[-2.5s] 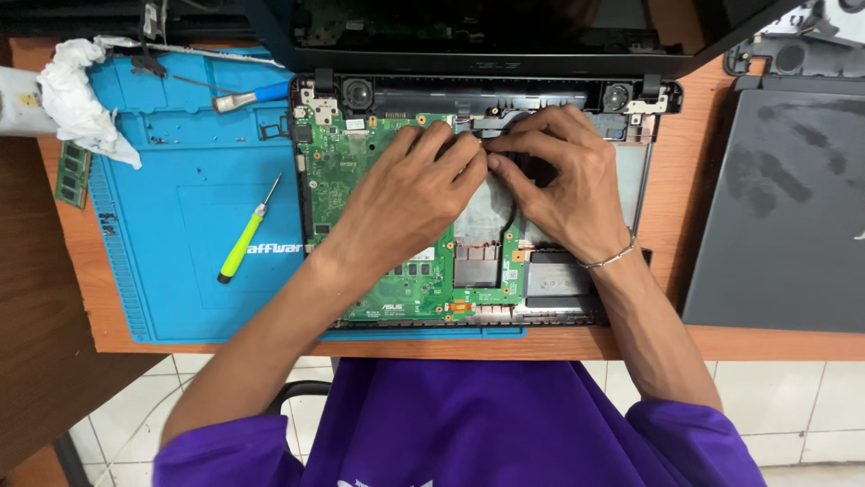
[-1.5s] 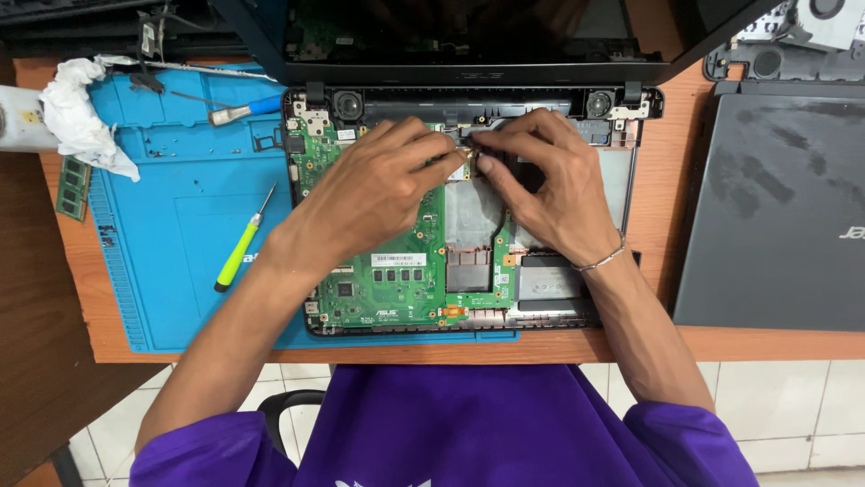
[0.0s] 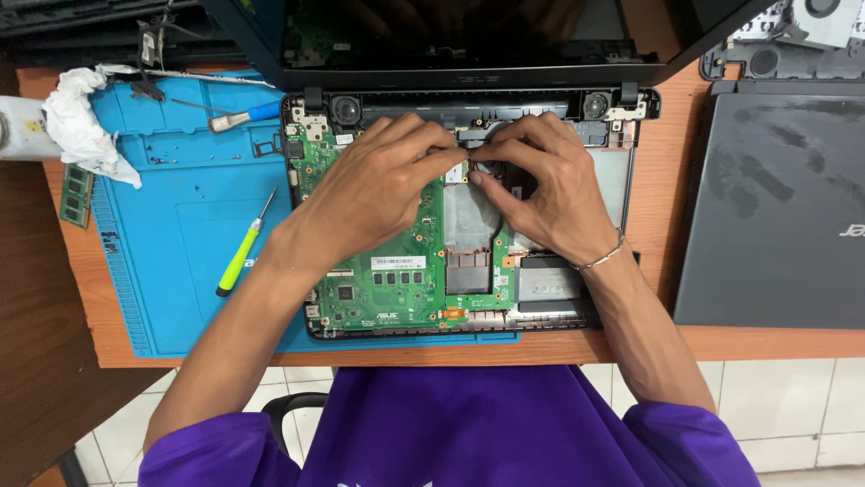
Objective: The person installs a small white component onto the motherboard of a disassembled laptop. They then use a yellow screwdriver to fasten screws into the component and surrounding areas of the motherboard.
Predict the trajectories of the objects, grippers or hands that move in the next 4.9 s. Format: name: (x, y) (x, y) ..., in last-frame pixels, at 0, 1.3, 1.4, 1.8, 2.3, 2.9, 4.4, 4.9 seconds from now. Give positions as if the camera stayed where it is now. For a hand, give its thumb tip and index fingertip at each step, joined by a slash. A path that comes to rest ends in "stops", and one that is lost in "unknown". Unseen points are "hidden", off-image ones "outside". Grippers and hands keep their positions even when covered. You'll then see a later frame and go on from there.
left hand: (414, 178)/(459, 156) (421, 192)/(456, 160) (427, 184)/(455, 159) (433, 178)/(434, 168) (431, 184)/(430, 173) (432, 189)/(435, 171) (431, 175)/(460, 152) (415, 187)/(456, 160)
right hand: (475, 177)/(480, 155) (475, 180)/(478, 161) (475, 178)/(476, 160) (477, 179)/(480, 157) (478, 176)/(484, 159) (484, 191)/(480, 177) (511, 213)/(491, 190) (518, 194)/(479, 156)

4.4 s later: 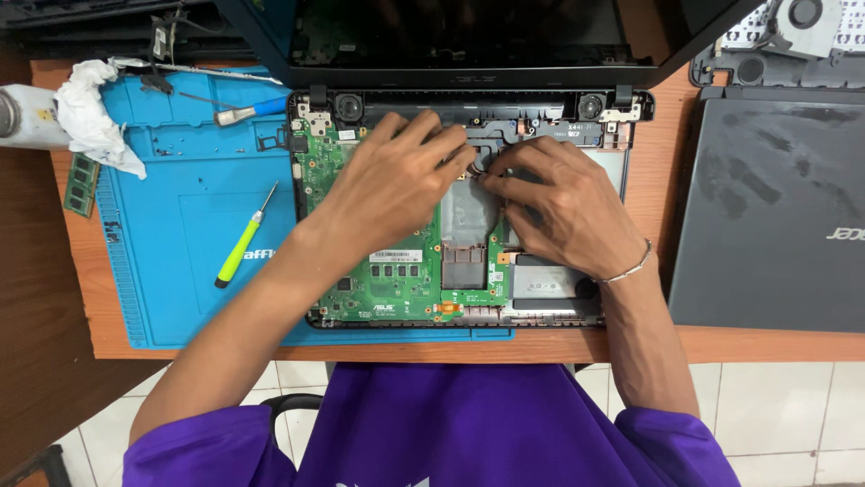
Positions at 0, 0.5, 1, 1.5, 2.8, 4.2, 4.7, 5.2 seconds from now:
left hand: (433, 171)/(462, 149) (417, 182)/(458, 156) (420, 187)/(465, 161) (430, 198)/(464, 161) stops
right hand: (511, 209)/(491, 186) (518, 191)/(480, 152) (536, 178)/(490, 144) (548, 192)/(514, 151) (510, 180)/(497, 161) (547, 216)/(518, 142) (539, 213)/(534, 135) (542, 210)/(526, 143)

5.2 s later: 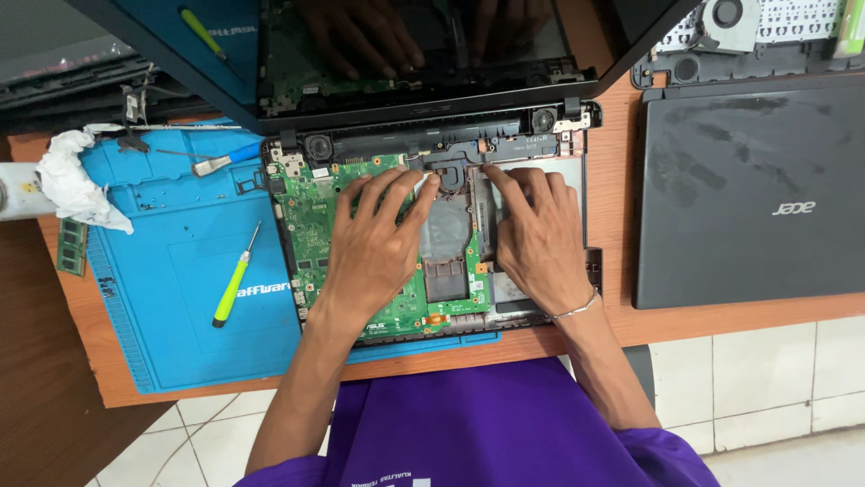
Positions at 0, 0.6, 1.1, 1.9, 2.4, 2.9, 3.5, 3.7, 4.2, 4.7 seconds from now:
right hand: (515, 223)/(491, 162) (507, 219)/(470, 163) (516, 217)/(494, 150) (517, 227)/(478, 164) (514, 224)/(483, 164) (513, 232)/(507, 164) (511, 231)/(505, 162) stops

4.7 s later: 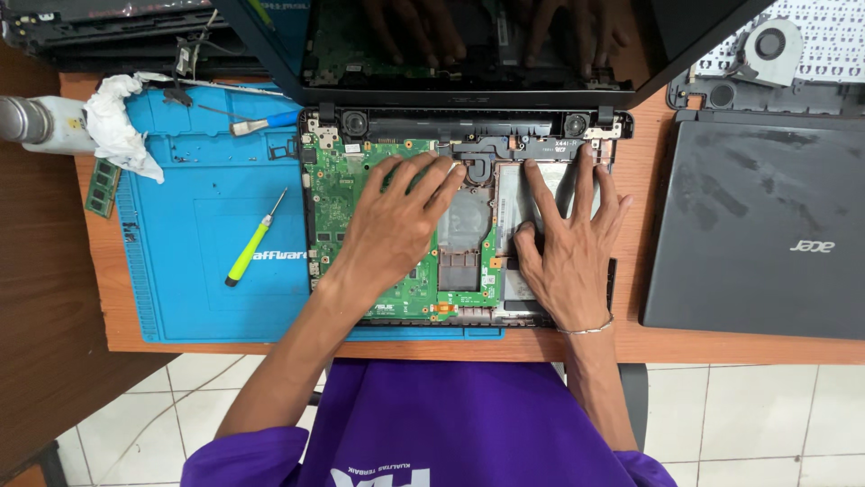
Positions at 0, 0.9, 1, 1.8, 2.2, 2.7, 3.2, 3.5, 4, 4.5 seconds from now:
left hand: (421, 212)/(457, 167) (430, 200)/(457, 163) (425, 201)/(457, 163) (433, 194)/(430, 185) (415, 195)/(458, 158) (412, 203)/(450, 175) (399, 219)/(438, 179) (401, 228)/(435, 189) (255, 256)/(234, 237) (250, 264)/(238, 256)
right hand: (530, 229)/(527, 165) (527, 230)/(527, 166) (529, 230)/(526, 166) (524, 233)/(521, 169) (480, 239)/(466, 185) (481, 240)/(463, 183) (476, 238)/(458, 185) (471, 232)/(454, 180) (461, 224)/(451, 189) (458, 216)/(455, 194)

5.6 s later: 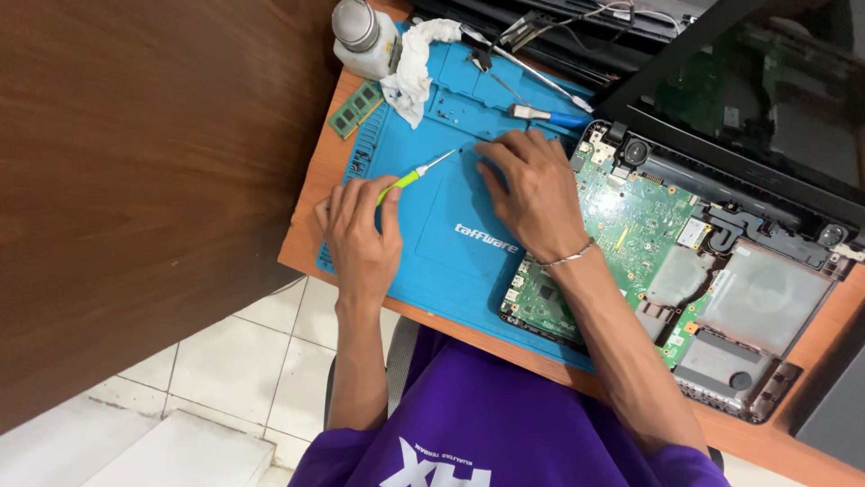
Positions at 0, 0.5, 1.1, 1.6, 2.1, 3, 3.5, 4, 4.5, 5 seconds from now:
yellow screwdriver: (404, 183) (420, 178) (494, 210) (551, 224) (591, 233) (652, 236) (685, 219) (695, 219) stops
tiny black screw: (461, 150) (483, 146) (569, 204) (628, 233) (657, 245) hidden hidden hidden hidden hidden
left hand: (396, 190)/(395, 182) (410, 184)/(409, 178) (494, 214)/(489, 208) (558, 229)/(559, 220) (600, 237)/(606, 229) (672, 248)/(673, 236) (715, 230)/(709, 221) (726, 228)/(719, 217) (730, 225)/(722, 221) (728, 230)/(724, 225)
right hand: (483, 170)/(479, 150) (487, 170)/(486, 146) (559, 211)/(561, 197) (621, 238)/(624, 223) (651, 250)/(654, 236) (697, 279)/(717, 252) (694, 283)/(703, 249) (695, 285)/(707, 250) stops

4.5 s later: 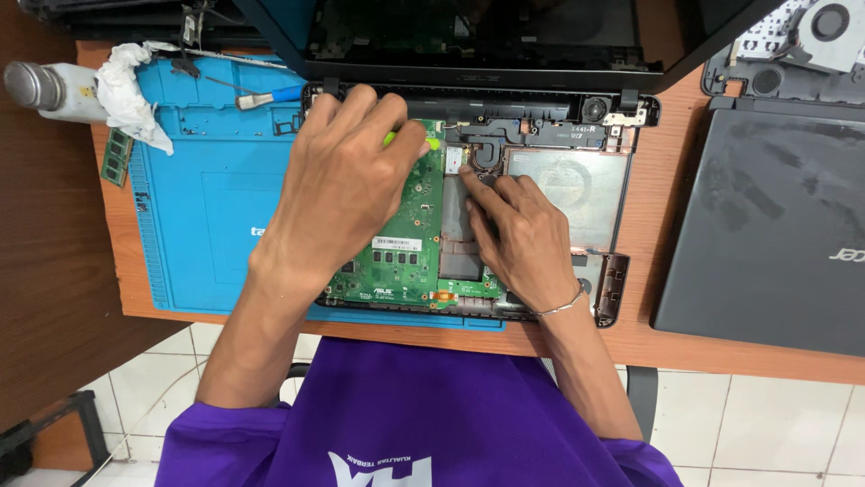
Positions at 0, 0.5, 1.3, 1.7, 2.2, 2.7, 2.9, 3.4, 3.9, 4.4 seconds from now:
yellow screwdriver: (428, 143) (426, 147) (421, 181) (420, 182) (419, 183) (420, 186) (422, 185) (417, 172) (426, 170) (418, 168)
left hand: (418, 144)/(407, 143) (414, 151)/(405, 147) (414, 187)/(406, 178) (416, 188)/(406, 180) (414, 189)/(406, 180) (411, 193)/(406, 181) (414, 193)/(405, 187) (408, 178)/(401, 171) (421, 177)/(407, 172) (411, 185)/(424, 172)

